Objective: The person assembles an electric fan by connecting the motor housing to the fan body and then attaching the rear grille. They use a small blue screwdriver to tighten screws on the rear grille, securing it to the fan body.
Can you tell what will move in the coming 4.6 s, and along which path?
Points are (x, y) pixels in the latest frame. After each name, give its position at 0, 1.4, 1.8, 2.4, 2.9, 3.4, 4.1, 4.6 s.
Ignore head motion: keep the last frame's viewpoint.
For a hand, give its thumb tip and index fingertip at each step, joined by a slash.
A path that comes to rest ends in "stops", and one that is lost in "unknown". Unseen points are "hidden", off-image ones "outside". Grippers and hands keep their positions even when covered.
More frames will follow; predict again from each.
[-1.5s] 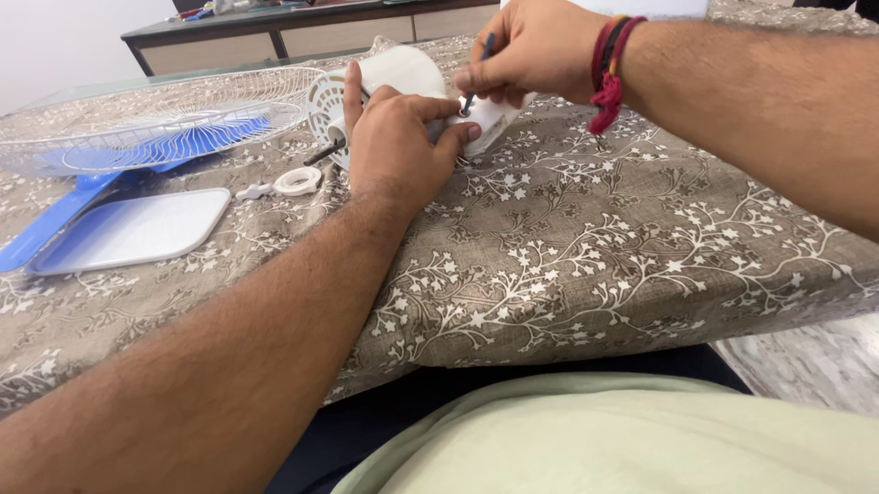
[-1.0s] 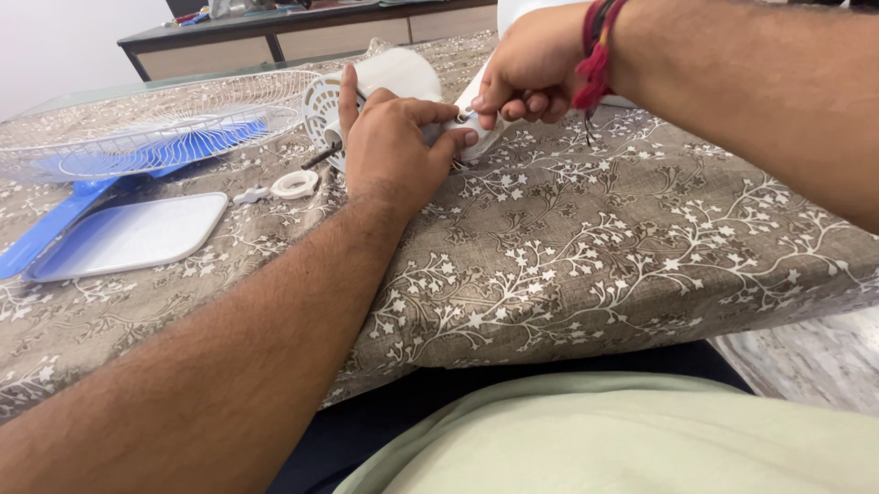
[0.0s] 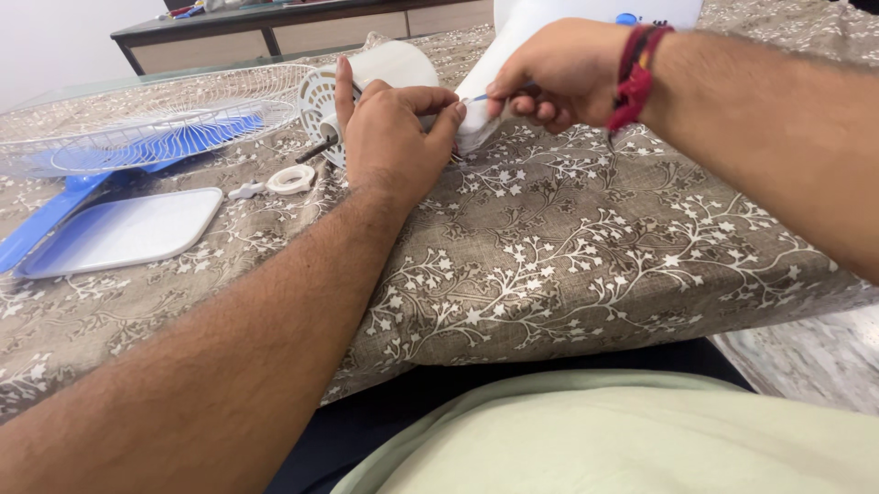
small blue screwdriver: (494, 96) (587, 133) (562, 126) (519, 113) (477, 100) (480, 105) (476, 113) (473, 106)
left hand: (463, 102)/(453, 102) (467, 115)/(458, 103) (467, 114)/(458, 105) (471, 116)/(460, 104) (472, 120)/(459, 105) (466, 111)/(460, 106) (461, 105)/(458, 103) (458, 104)/(454, 101)
right hand: (493, 91)/(495, 116) (573, 118)/(572, 108) (573, 139)/(582, 134) (580, 106)/(574, 110) (485, 85)/(485, 84) (493, 103)/(489, 109) (486, 105)/(484, 117) (475, 96)/(485, 95)

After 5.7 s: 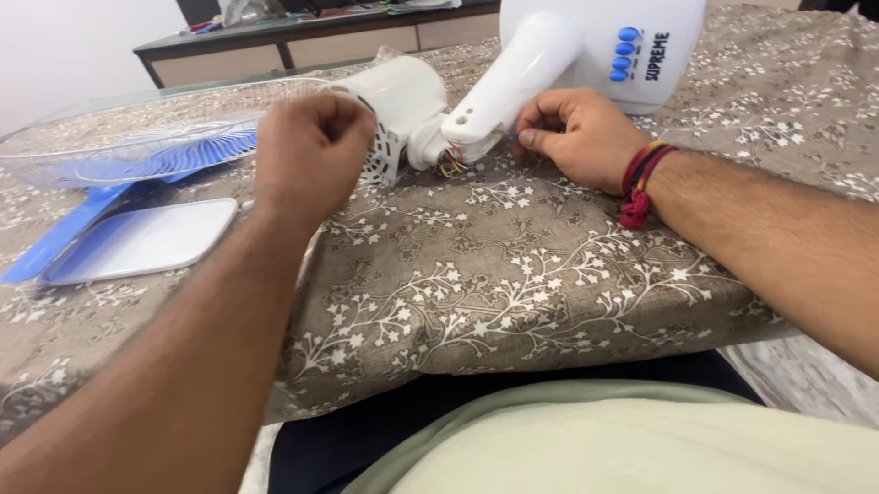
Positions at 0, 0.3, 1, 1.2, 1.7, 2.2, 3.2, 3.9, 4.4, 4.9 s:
small blue screwdriver: (507, 140) (516, 144) hidden hidden hidden hidden hidden hidden hidden (561, 137)
white fan motor housing: (394, 110) (394, 110) (394, 110) (394, 110) (373, 118) (362, 111) (375, 105) stops
white fan base with neck and blue buttons: (581, 52) (581, 52) (581, 52) (581, 52) (566, 54) (613, 61) (611, 49) stops
left hand: (366, 121)/(368, 122) (358, 197)/(357, 185) (320, 172)/(322, 167) (352, 151)/(325, 120) (387, 165)/(343, 76) (396, 165)/(317, 87) (463, 156)/(459, 113) (461, 161)/(449, 109) stops
right hand: (522, 137)/(517, 143) (521, 145)/(520, 152) (558, 147)/(561, 136) (554, 131)/(550, 128) (504, 84)/(552, 28) (506, 86)/(551, 9) (565, 150)/(574, 135) (563, 157)/(560, 150) (574, 141)/(574, 131) (572, 139)/(570, 132)

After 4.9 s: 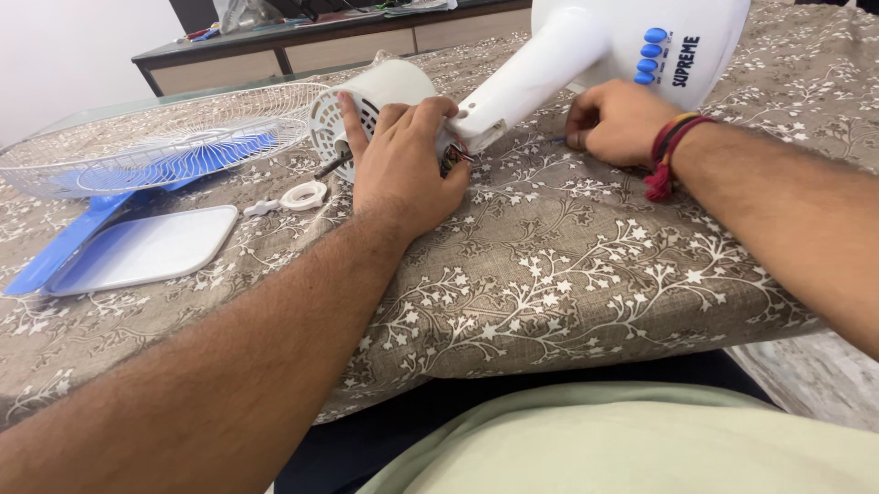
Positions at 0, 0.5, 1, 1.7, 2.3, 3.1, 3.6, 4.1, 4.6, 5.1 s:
small blue screwdriver: (563, 139) (472, 78) (452, 77) (460, 84) (456, 81) (586, 159) stops
white fan motor housing: (376, 104) (375, 112) (375, 107) (376, 98) (373, 105) (365, 111) (358, 115) (358, 100) (361, 117) (361, 117)
left hand: (459, 166)/(450, 110) (458, 155)/(448, 112) (457, 156)/(447, 108) (457, 155)/(459, 110) (453, 160)/(456, 109) (444, 152)/(452, 106) (440, 154)/(444, 102) (442, 163)/(458, 118) (391, 144)/(395, 139) (331, 214)/(320, 207)
right hand: (574, 141)/(572, 133) (472, 66)/(475, 66) (453, 94)/(460, 84) (469, 94)/(462, 84) (462, 96)/(451, 86) (560, 133)/(558, 126) (482, 182)/(480, 178) (471, 160)/(469, 155) (474, 124)/(470, 130) (480, 141)/(479, 144)

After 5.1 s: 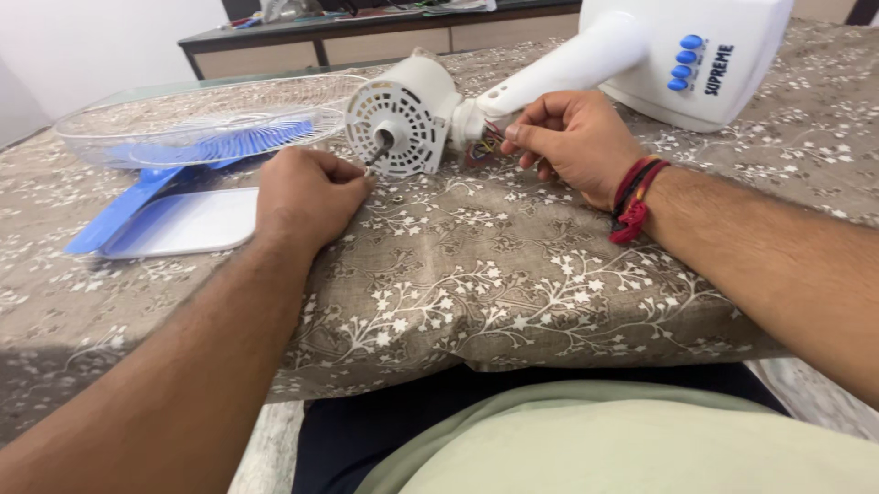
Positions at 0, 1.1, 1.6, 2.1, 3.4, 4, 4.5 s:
white fan motor housing: (404, 114) (400, 93) (414, 97) (410, 99) (397, 107) (422, 79) (410, 88)
white fan base with neck and blue buttons: (652, 55) (650, 43) (699, 38) (671, 47) (657, 51) (671, 40) (671, 40)
left hand: (365, 194)/(354, 188) (485, 145)/(476, 110) (480, 161)/(475, 133) (481, 157)/(474, 136) (445, 142)/(466, 110) (411, 110)/(437, 86) (592, 159)/(551, 131)
right hand: (512, 133)/(511, 136) (556, 59)/(537, 84) (605, 58)/(586, 71) (603, 84)/(624, 114) (587, 145)/(569, 92) (589, 134)/(591, 84) (640, 146)/(655, 139)

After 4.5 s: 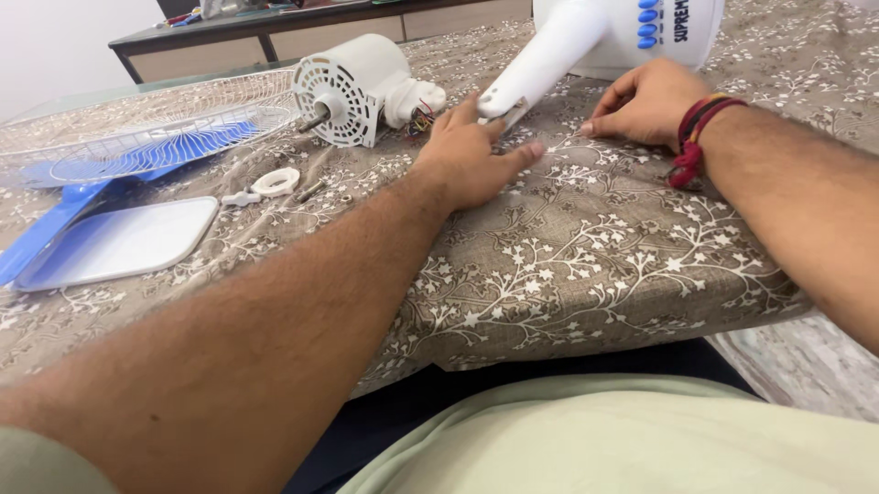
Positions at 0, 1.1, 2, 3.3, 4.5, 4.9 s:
small blue screwdriver: hidden (602, 128) (604, 132) hidden (331, 184) (331, 184)
white fan motor housing: (354, 91) (354, 91) (354, 91) (354, 91) (355, 71) (362, 68)
left hand: (543, 148)/(503, 123) (493, 141)/(490, 140) (493, 141)/(490, 142) (404, 109)/(398, 119) (369, 122)/(348, 61) (392, 137)/(361, 79)
right hand: (590, 134)/(604, 127) (609, 120)/(606, 120) (610, 133)/(607, 129) (517, 97)/(502, 74) (534, 130)/(539, 60) (570, 99)/(596, 29)

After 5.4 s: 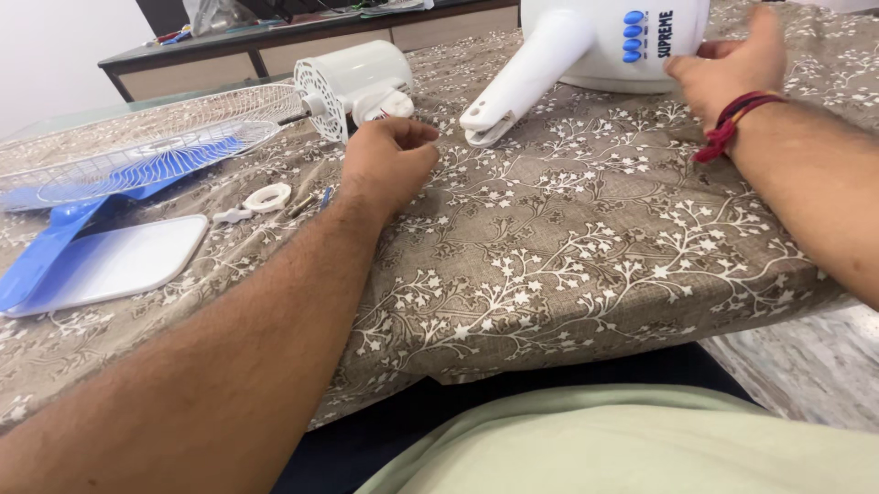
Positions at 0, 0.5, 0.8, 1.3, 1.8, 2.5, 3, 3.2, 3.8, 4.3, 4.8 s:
small blue screwdriver: (327, 198) (327, 198) (327, 198) (327, 198) (327, 198) hidden hidden hidden hidden (408, 154) (460, 149)
white fan base with neck and blue buttons: (593, 38) (578, 43) (535, 68) (547, 78) (539, 72) (508, 62) (469, 74) (459, 79) (470, 73) stops
left hand: (431, 155)/(433, 138) (458, 148)/(453, 130) (455, 110)/(427, 104) (594, 59)/(516, 44) (490, 84)/(485, 63) (440, 132)/(415, 124) (416, 143)/(364, 99) (386, 150)/(365, 147) (323, 188)/(304, 180) (393, 131)/(388, 140) (391, 116)/(350, 116)
right hand: (672, 64)/(748, 7) (625, 59)/(676, 26) (612, 31)/(589, 71) (584, 55)/(577, 18) (609, 33)/(594, 30) (589, 62)/(599, 14) (565, 59)/(593, 17) (554, 67)/(572, 68) (506, 151)/(516, 151) (467, 158)/(467, 152) (461, 154)/(456, 163)

